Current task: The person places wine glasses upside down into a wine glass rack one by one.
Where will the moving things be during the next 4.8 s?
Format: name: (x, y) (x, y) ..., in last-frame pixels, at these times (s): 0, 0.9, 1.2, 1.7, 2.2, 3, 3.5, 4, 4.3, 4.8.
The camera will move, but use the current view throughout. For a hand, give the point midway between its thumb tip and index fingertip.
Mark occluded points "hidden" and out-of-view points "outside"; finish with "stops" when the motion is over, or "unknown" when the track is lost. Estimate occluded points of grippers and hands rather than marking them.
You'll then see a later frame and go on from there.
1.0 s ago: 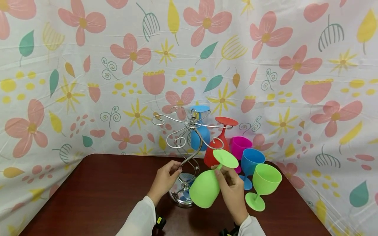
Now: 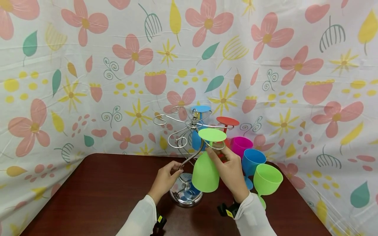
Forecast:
green plastic wine glass: (265, 184) (265, 184) (265, 184) (265, 184) (265, 184) (265, 184) (263, 184) (260, 183) (258, 184) (244, 189)
right hand: (215, 148) (220, 155) (220, 157) (224, 159) (231, 161) (262, 169) (263, 177) (263, 176) (263, 176) (255, 179)

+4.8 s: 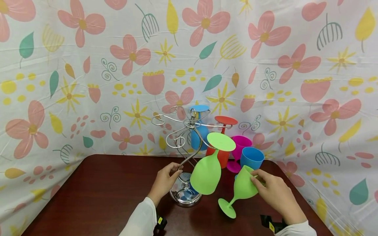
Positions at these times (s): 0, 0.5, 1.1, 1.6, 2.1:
green plastic wine glass: (243, 187) (221, 198) (197, 205) (188, 199) (186, 196)
left hand: (188, 170) (187, 169) (186, 172) (185, 188) (192, 191)
right hand: (254, 177) (243, 188) (215, 195) (202, 198) (198, 197)

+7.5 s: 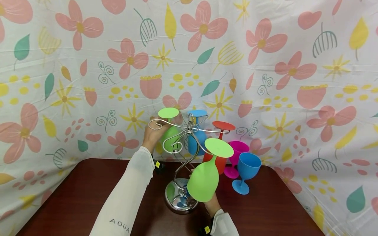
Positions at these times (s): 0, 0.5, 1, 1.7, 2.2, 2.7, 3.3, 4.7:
blue plastic wine glass: (247, 170) (247, 170) (247, 170) (247, 170) (247, 170) (247, 170) (247, 170) (244, 179)
left hand: (176, 124) (176, 128) (171, 140) (170, 170) (169, 173) (171, 175) (170, 175) (165, 173)

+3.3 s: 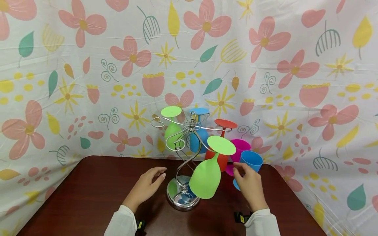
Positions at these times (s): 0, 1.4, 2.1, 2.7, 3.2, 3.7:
blue plastic wine glass: (251, 165) (246, 177) (218, 201) (193, 202) (190, 201) (189, 199)
left hand: (172, 172) (167, 170) (166, 170) (176, 177) (190, 192) (196, 195)
right hand: (239, 166) (254, 172) (238, 192) (209, 198) (201, 200) (199, 201)

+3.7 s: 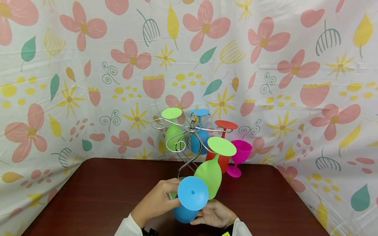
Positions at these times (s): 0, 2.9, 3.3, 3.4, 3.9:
blue plastic wine glass: (189, 201) (165, 188) (152, 177) (149, 171) (152, 155)
left hand: (197, 196) (173, 177) (157, 164) (152, 159) (156, 141)

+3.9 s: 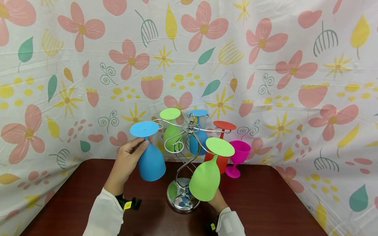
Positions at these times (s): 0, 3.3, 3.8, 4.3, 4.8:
blue plastic wine glass: (150, 155) (157, 148) stops
left hand: (154, 141) (156, 169) (156, 176) stops

